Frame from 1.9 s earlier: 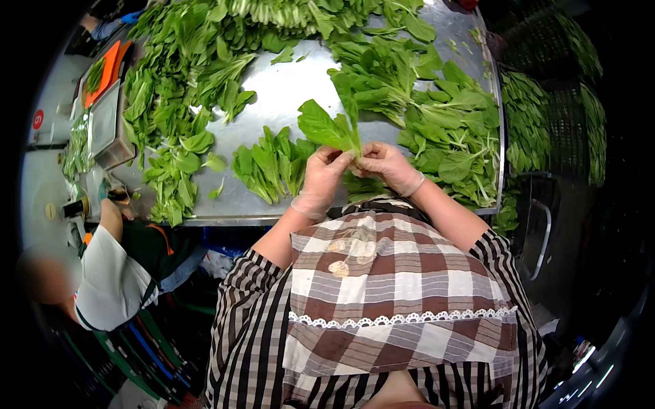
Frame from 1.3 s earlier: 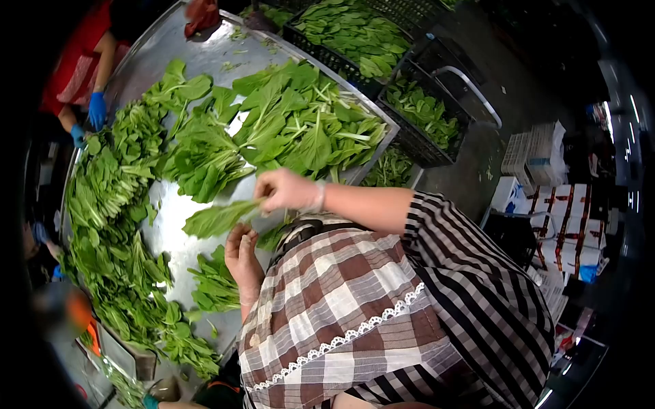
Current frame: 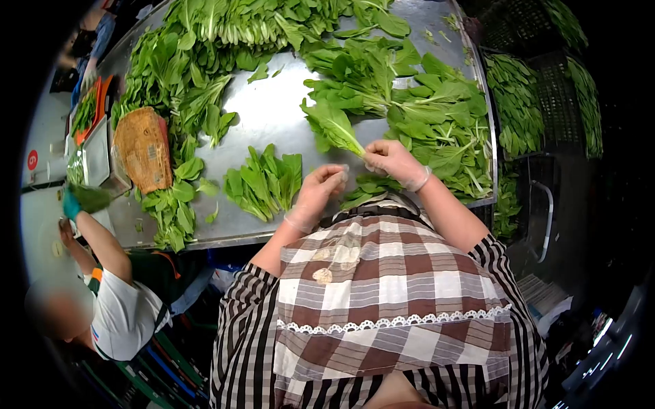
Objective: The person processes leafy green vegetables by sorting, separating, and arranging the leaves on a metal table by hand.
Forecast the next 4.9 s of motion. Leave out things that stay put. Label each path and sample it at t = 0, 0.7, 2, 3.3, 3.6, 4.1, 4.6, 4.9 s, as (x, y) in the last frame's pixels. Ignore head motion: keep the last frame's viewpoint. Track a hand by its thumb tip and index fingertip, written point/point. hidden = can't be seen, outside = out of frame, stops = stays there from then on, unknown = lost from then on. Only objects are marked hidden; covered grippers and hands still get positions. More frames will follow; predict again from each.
bunch of small bok choy: (333, 125) (321, 144) (327, 166) (318, 152) (301, 159) (291, 160) (319, 150) (316, 148)
left hand: (342, 175)/(344, 169) (342, 161)/(340, 154) (352, 171)/(347, 165) (339, 164)/(335, 154) (324, 168)/(322, 158) (313, 168)/(317, 161) (336, 162)/(335, 155) (341, 159)/(339, 157)
right hand: (364, 156)/(364, 160) (355, 166)/(353, 162) (369, 157)/(370, 162) (352, 159)/(356, 166) (361, 176)/(372, 172) (361, 145)/(360, 145) (350, 162)/(350, 161) (352, 160)/(355, 159)

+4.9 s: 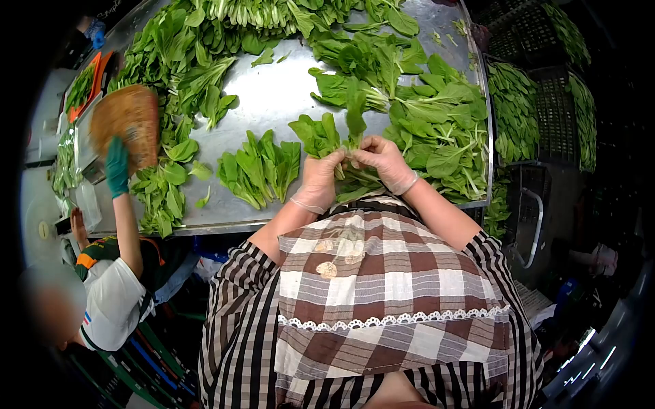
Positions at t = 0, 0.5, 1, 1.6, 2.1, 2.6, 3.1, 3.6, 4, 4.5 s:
bunch of small bok choy: (319, 137) (302, 138) (301, 141) (299, 141) (296, 140) (310, 133) (309, 134) (308, 137) (280, 128) (316, 136)
left hand: (344, 150)/(342, 148) (333, 143)/(331, 141) (324, 149)/(319, 135) (317, 146)/(322, 140) (318, 141)/(323, 136) (334, 143)/(333, 132) (332, 146)/(332, 131) (332, 146)/(329, 131) (301, 131)/(300, 121) (333, 144)/(334, 139)
right hand: (356, 152)/(358, 150) (359, 148)/(360, 147) (365, 151)/(367, 155) (380, 115)/(380, 113) (364, 139)/(362, 135) (354, 152)/(357, 148) (355, 153)/(358, 149) (356, 171)/(355, 167) (374, 137)/(371, 134) (375, 111)/(380, 108)

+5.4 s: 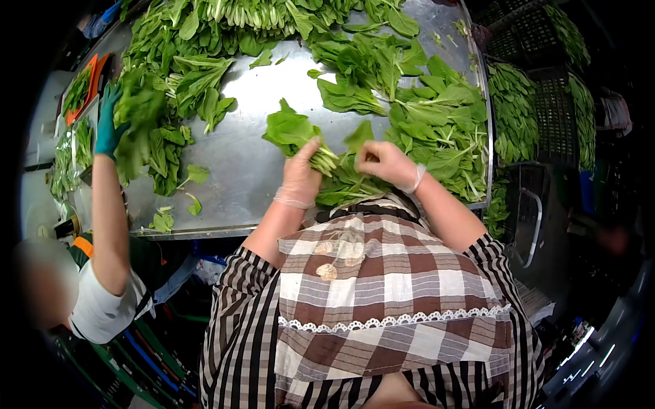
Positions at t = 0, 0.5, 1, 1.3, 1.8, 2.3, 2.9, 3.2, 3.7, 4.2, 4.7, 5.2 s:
bunch of small bok choy: (295, 135) (288, 133) (301, 136) (313, 134) (308, 133) (307, 130) (314, 125) (312, 130) (306, 131) (308, 131) (302, 135) (290, 144)
loose outer bok choy leaves: hidden hidden hidden hidden hidden hidden hidden hidden hidden (346, 112) (344, 115) (391, 112)
left hand: (315, 139)/(313, 134) (312, 143)/(315, 137) (324, 145)/(330, 138) (331, 145)/(332, 137) (333, 151)/(328, 140) (326, 151)/(324, 142) (335, 145)/(334, 129) (334, 150)/(335, 135) (325, 147)/(331, 137) (322, 146)/(327, 134) (317, 147)/(324, 138) (296, 157)/(299, 150)
right hand: (361, 170)/(361, 165) (377, 121)/(381, 121) (357, 147)/(353, 157) (351, 155)/(349, 165) (350, 161)/(355, 160) (385, 102)/(397, 101) (356, 150)/(361, 142) (359, 150)/(356, 146) (347, 165)/(347, 154) (351, 151)/(350, 149) (352, 154)/(356, 151) (407, 148)/(411, 144)

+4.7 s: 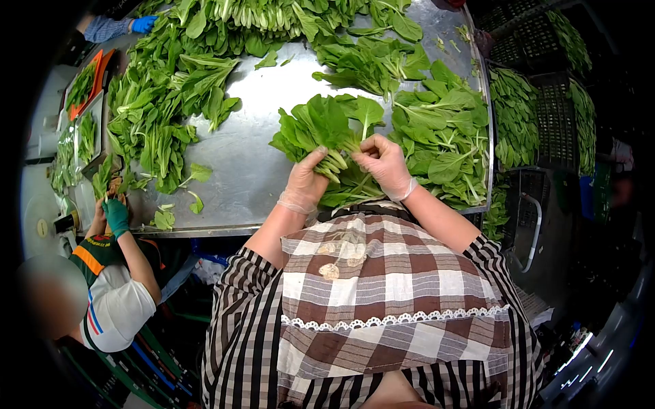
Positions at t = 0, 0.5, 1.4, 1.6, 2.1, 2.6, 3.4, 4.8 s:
bunch of small bok choy: (308, 135) (287, 145) (256, 158) (258, 157) (251, 156) (252, 162) stops
small leafy green sprig: hidden hidden (364, 105) (454, 113) hidden hidden hidden hidden
loose outer bok choy leaves: (348, 118) (394, 115) hidden hidden hidden hidden hidden hidden
large bok choy stalk: hidden hidden hidden hidden hidden (347, 57) (352, 74) (328, 136)
left hand: (321, 148)/(328, 139) (299, 158)/(302, 150) (269, 181)/(224, 158) (266, 181)/(227, 158) (255, 174)/(230, 155) (275, 162)/(240, 137) (357, 129)/(350, 116) (359, 146)/(356, 136)
right hand: (355, 155)/(359, 153) (409, 151)/(413, 147) (389, 123)/(392, 119) (456, 144)/(458, 141) (420, 125)/(420, 116) (379, 121)/(381, 116) (375, 106)/(380, 101) (373, 137)/(372, 139)

